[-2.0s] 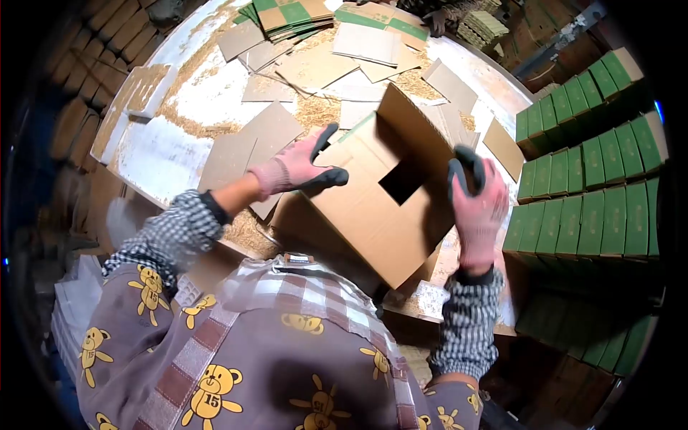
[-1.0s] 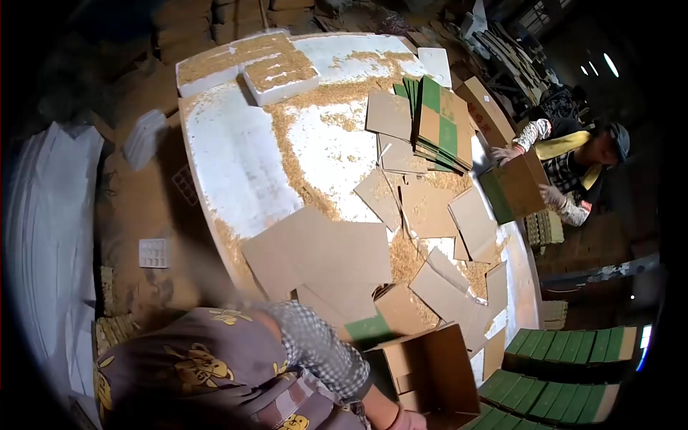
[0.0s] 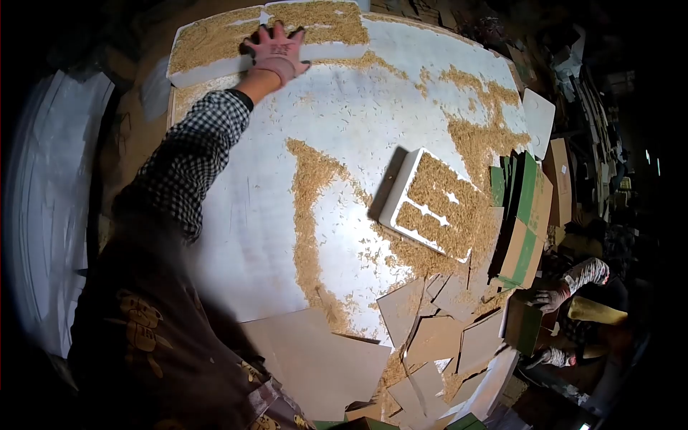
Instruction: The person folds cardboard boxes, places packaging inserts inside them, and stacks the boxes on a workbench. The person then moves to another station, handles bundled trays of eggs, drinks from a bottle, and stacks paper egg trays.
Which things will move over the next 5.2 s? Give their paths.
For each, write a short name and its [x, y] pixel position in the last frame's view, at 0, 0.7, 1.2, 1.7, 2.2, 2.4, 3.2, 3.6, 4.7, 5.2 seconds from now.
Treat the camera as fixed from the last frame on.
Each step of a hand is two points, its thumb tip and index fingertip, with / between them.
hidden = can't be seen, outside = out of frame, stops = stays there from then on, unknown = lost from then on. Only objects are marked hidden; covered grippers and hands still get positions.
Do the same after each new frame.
white foam tray filled with husks: [218, 45] [268, 294] [301, 327] [273, 337] [296, 427] outside outside outside hidden hidden
white foam tray filled with husks: [315, 28] [339, 196] stops
plain cardboard insert sheet: [296, 355] [296, 355] [296, 355] [296, 355] [296, 355] [296, 355] [296, 355] [353, 388] outside outside
left hand: [309, 71]/[309, 41] [318, 330]/[338, 293] [288, 361]/[315, 363] [271, 336]/[283, 309] outside outside outside [325, 416]/[339, 402] outside outside
right hand: [378, 411]/[401, 402] outside outside outside outside outside outside outside outside outside

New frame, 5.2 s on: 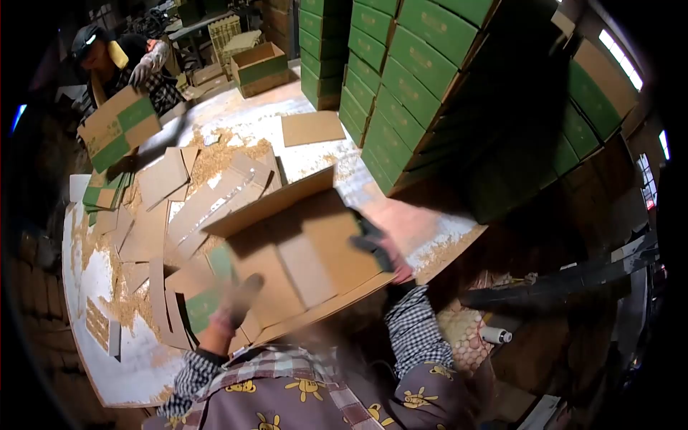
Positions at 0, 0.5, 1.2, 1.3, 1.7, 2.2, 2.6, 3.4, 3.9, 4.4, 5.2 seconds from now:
open green and brown cardboard box: [301, 256] [443, 193] stops
plain cardboard insert sheet: [305, 269] [402, 232] [402, 232] [402, 232] [402, 232] hidden hidden hidden hidden hidden hidden
stack of flattened green and brown boxes: [204, 292] [204, 292] [239, 317] [235, 313] [245, 289] [248, 293] [236, 292] [273, 294] [274, 322] [197, 371] outside
flattened green and brown box: hidden hidden hidden hidden hidden hidden hidden hidden [260, 257] [306, 240] [257, 224]
left hand: [253, 287]/[255, 272] [280, 297]/[256, 276] [215, 379]/[215, 354] [193, 374]/[191, 349] [239, 361]/[229, 335] [237, 350]/[222, 326] [205, 347]/[177, 336] [242, 342]/[215, 292] [261, 362]/[236, 322] outside outside
right hand: [360, 244]/[355, 215] [357, 309]/[359, 289] [308, 256]/[304, 234] [301, 249]/[292, 227] [369, 274]/[359, 272] [394, 246]/[382, 242] [295, 272]/[290, 273] [380, 285]/[369, 267] [287, 248]/[276, 211] [270, 233]/[262, 221] [286, 221]/[293, 213]

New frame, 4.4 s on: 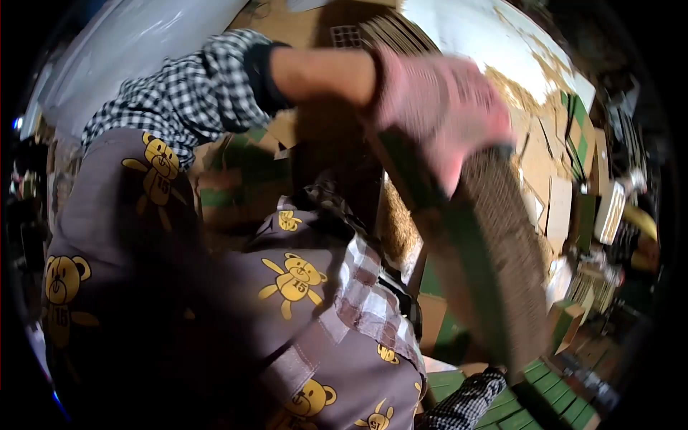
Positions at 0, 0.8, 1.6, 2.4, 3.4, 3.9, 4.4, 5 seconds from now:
stack of flattened green and brown boxes: [462, 204] [248, 173] [248, 173] [248, 173] hidden hidden hidden hidden
flattened green and brown box: [446, 312] [484, 283] [476, 186] [508, 250] [416, 315] [410, 318] stops
flattened green and brown box: hidden hidden [400, 234] [256, 166] hidden hidden hidden hidden
bunch of plain cardboard sheets: hidden hidden hidden [500, 147] [563, 168] [558, 225] [556, 234] [538, 257]
left hand: [434, 172]/[477, 141] [212, 187]/[208, 192] [428, 177]/[438, 172] [231, 175]/[228, 172] [561, 142]/[560, 139] [550, 203]/[560, 190] [566, 225]/[563, 224] [554, 234]/[550, 229]
right hand: [486, 323]/[494, 316] [482, 336]/[479, 336] [515, 253]/[518, 239] [505, 306]/[500, 290] [485, 349]/[480, 353] [540, 290]/[538, 290] [505, 353]/[501, 360] [519, 296]/[526, 302]

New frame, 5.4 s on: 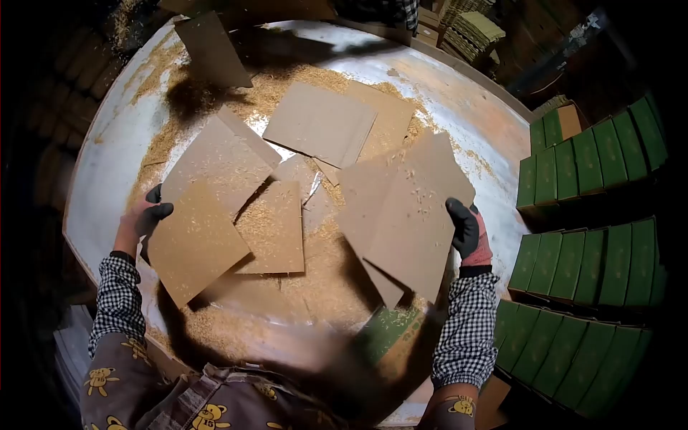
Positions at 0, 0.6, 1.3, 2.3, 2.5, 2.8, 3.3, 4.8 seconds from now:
bunch of plain cardboard sheets: [210, 210] [303, 164] [365, 290] [262, 263] [264, 258] [211, 346] [192, 393] [174, 370]
left hand: [172, 209]/[181, 187] [261, 168]/[250, 157] [175, 218]/[186, 208] [212, 260]/[215, 224] [252, 335]/[255, 302] [228, 384]/[230, 356] [185, 380]/[200, 358] [131, 384]/[122, 368]
right hand: [451, 205]/[447, 192] [359, 190]/[355, 174] [424, 314]/[422, 299] [328, 294]/[336, 280] [311, 297]/[333, 282] [248, 385]/[272, 350] [231, 416]/[220, 390] [384, 396]/[424, 395]

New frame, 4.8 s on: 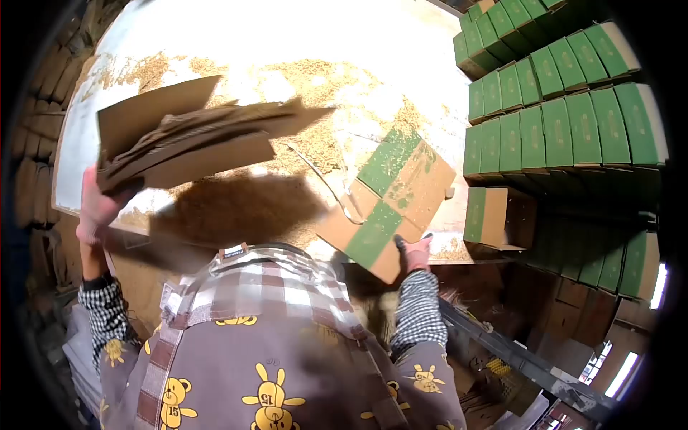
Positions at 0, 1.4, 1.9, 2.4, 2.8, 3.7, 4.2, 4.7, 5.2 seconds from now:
flattened green and brown box: [387, 204] [388, 170] [160, 135] [160, 119] [130, 134] [94, 165] [137, 210] [191, 321] [223, 383]
bunch of plain cardboard sheets: [193, 138] [107, 284] [104, 301] [93, 286] [64, 255] [42, 177] [74, 211] [179, 346] [246, 373]
left hand: [134, 183]/[130, 162] [123, 328]/[118, 327] [141, 346]/[136, 350] [127, 330]/[121, 336] [92, 289]/[90, 293] [61, 194]/[59, 190] [85, 213]/[87, 210] [173, 323]/[186, 332] [243, 345]/[247, 337]
right hand: [395, 239]/[433, 235] [371, 191]/[368, 183] [133, 159]/[135, 155] [142, 136]/[142, 134] [123, 149]/[124, 149] [74, 187]/[77, 177] [115, 232]/[114, 221] [187, 338]/[193, 330] [209, 378]/[211, 377]

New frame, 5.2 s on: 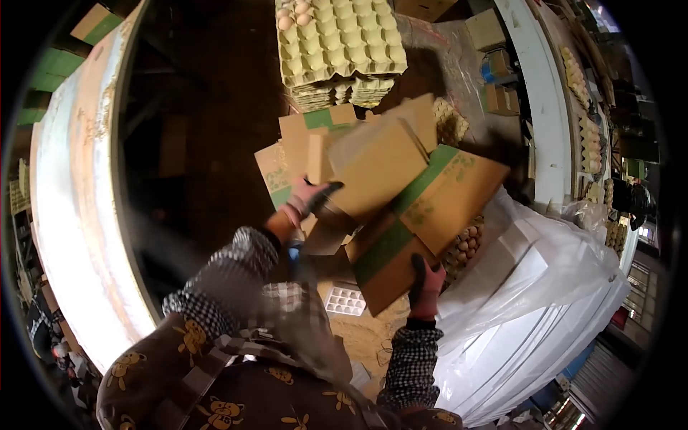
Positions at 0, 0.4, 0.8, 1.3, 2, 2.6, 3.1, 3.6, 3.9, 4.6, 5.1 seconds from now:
flattened green and brown box: [428, 226] [398, 225] [331, 166] [329, 156] stops
bunch of plain cardboard sheets: [365, 172] [329, 170] [278, 169] [278, 169] hidden hidden hidden hidden hidden hidden hidden
left hand: [334, 188]/[325, 183] [306, 170]/[296, 167] [237, 210]/[233, 210] [169, 236]/[173, 229] [154, 64]/[159, 56] outside outside outside outside outside outside
right hand: [419, 257]/[423, 250] [420, 280]/[417, 267] [360, 211]/[374, 206] [267, 250]/[269, 244] [245, 65]/[254, 77] [234, 67]/[240, 67] [275, 46]/[279, 54] [261, 24]/[261, 29] outside outside outside

